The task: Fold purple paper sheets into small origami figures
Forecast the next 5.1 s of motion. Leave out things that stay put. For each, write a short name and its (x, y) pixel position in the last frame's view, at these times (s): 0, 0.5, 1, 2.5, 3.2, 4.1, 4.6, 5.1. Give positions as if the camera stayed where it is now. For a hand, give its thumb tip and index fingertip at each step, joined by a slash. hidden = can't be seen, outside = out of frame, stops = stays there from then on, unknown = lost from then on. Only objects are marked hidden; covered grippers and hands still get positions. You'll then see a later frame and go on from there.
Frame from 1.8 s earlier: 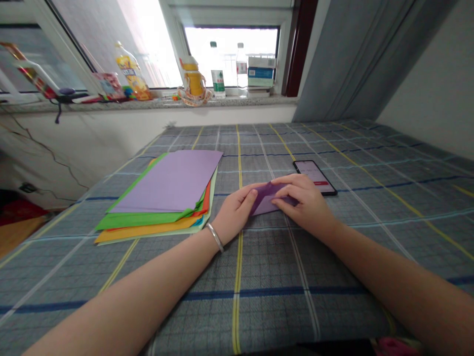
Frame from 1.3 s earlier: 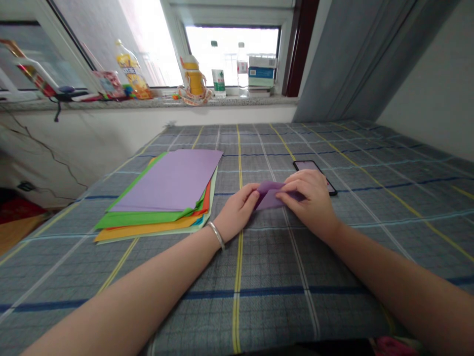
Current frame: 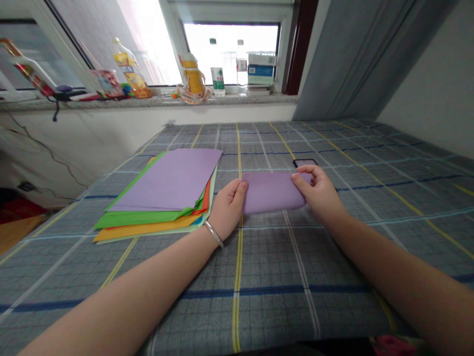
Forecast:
small purple origami sheet: (273, 192) (271, 197) (270, 197) (265, 201) (265, 203) (265, 205) (265, 208) (267, 210)
left hand: (246, 183)/(244, 198) (246, 184)/(248, 176) (245, 183)/(246, 175) (239, 190)/(243, 187) (238, 191)/(245, 192) (246, 195)/(259, 198) (259, 195)/(257, 196) (261, 197)/(256, 195)
right hand: (291, 176)/(297, 172) (288, 179)/(293, 181) (288, 182)/(290, 179) (279, 191)/(277, 188) (281, 192)/(278, 192) (274, 194)/(269, 198) (263, 194)/(268, 194) (264, 198)/(268, 194)

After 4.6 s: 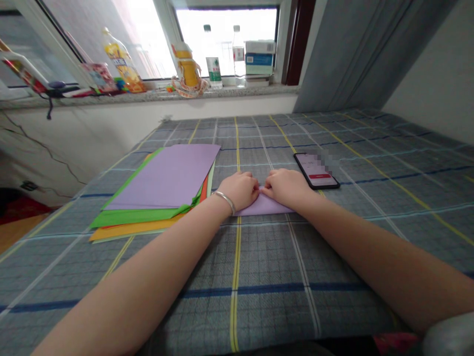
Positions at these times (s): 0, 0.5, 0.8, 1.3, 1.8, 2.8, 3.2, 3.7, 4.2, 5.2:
small purple origami sheet: (264, 204) (266, 206) (264, 207) (265, 203) (264, 201) (262, 203) (260, 203) (257, 204) (261, 197) (258, 191)
left hand: (258, 190)/(256, 192) (259, 193)/(255, 190) (259, 194)/(264, 185) (262, 199)/(265, 183) (265, 218)/(263, 185) (245, 221)/(239, 191) (234, 222)/(236, 192) (252, 210)/(247, 191) (258, 222)/(255, 214) (260, 205)/(255, 205)
right hand: (261, 189)/(267, 189) (263, 194)/(267, 189) (261, 196)/(267, 191) (260, 208)/(267, 188) (263, 216)/(267, 189) (272, 221)/(272, 183) (273, 221)/(272, 183) (273, 222)/(264, 209) (272, 218)/(272, 218) (271, 203)/(270, 204)

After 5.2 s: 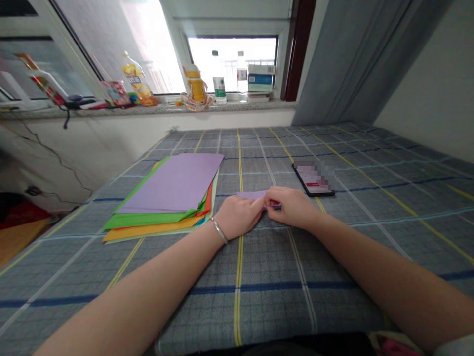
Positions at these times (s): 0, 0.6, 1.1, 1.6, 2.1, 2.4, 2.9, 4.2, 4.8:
small purple origami sheet: (259, 197) (260, 192) (260, 193) (259, 193) (258, 195) (258, 196) (261, 193) (268, 190) (269, 196)
left hand: (262, 209)/(257, 209) (249, 199)/(246, 200) (258, 204)/(255, 204) (256, 203)/(253, 206) (253, 203)/(252, 206) (250, 203)/(247, 205) (240, 197)/(237, 200) (244, 194)/(241, 196) (246, 202)/(250, 202)
right hand: (271, 207)/(270, 208) (291, 196)/(292, 197) (263, 207)/(261, 203) (265, 205)/(258, 200) (270, 207)/(261, 200) (272, 206)/(262, 199) (281, 198)/(269, 194) (282, 195)/(279, 171) (293, 192)/(287, 193)

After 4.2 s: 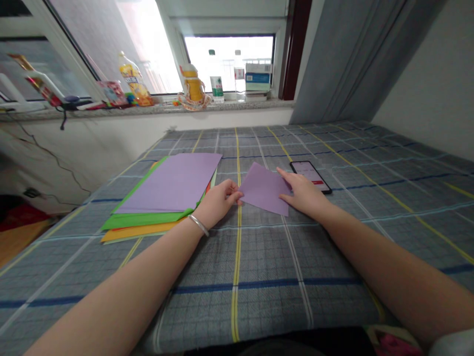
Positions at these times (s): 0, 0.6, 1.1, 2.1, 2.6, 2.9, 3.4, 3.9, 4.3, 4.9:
small purple origami sheet: (265, 189) (266, 194) (264, 203) (266, 200) (262, 198) (257, 192) (252, 187) (258, 189) stops
left hand: (241, 193)/(238, 195) (243, 201)/(247, 200) (246, 217)/(249, 210) (252, 212)/(248, 209) (242, 201)/(240, 201) (238, 195)/(235, 202) (237, 189)/(238, 197) (245, 192)/(248, 195) (247, 197)/(250, 196) (247, 211)/(245, 209)
right hand: (279, 194)/(276, 169) (289, 191)/(283, 191) (287, 196)/(278, 195) (293, 193)/(283, 187) (285, 193)/(280, 167) (287, 195)/(275, 182) (283, 195)/(267, 185) (270, 216)/(249, 203) (272, 214)/(259, 216) (267, 198)/(274, 205)

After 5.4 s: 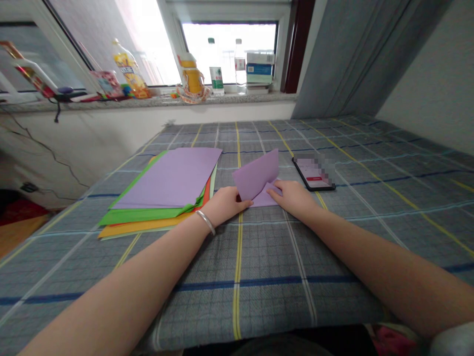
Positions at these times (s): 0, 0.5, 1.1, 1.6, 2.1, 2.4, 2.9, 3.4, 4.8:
left hand: (252, 203)/(244, 206) (247, 206)/(245, 205) (252, 203)/(249, 198) (246, 196)/(243, 183) (255, 205)/(259, 202) (257, 200)/(262, 197) (262, 204)/(263, 191) (255, 207)/(261, 191) (245, 207)/(259, 199)
right hand: (267, 190)/(272, 193) (270, 189)/(276, 194) (271, 190)/(275, 191) (266, 193)/(265, 193) (267, 194)/(268, 193) (268, 193)/(270, 193) (262, 202)/(267, 192) (267, 205)/(268, 191) (302, 206)/(302, 204)

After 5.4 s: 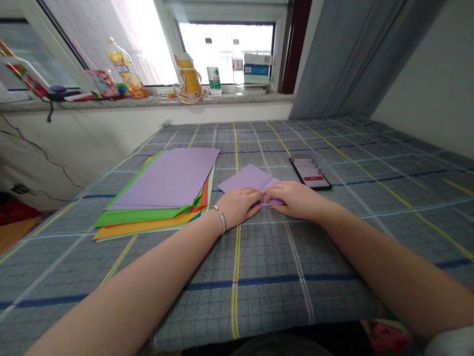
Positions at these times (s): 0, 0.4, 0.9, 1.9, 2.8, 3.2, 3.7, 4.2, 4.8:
left hand: (261, 207)/(262, 204) (262, 202)/(260, 201) (257, 193)/(256, 195) (253, 194)/(255, 196) (254, 192)/(250, 195) (246, 189)/(243, 193) (244, 194)/(242, 197) (249, 205)/(251, 200) (246, 194)/(253, 186)
right hand: (275, 206)/(267, 204) (268, 196)/(268, 199) (276, 192)/(276, 194) (268, 194)/(263, 189) (271, 191)/(262, 185) (276, 188)/(267, 182) (277, 191)/(267, 187) (273, 196)/(265, 192) (285, 187)/(274, 185)

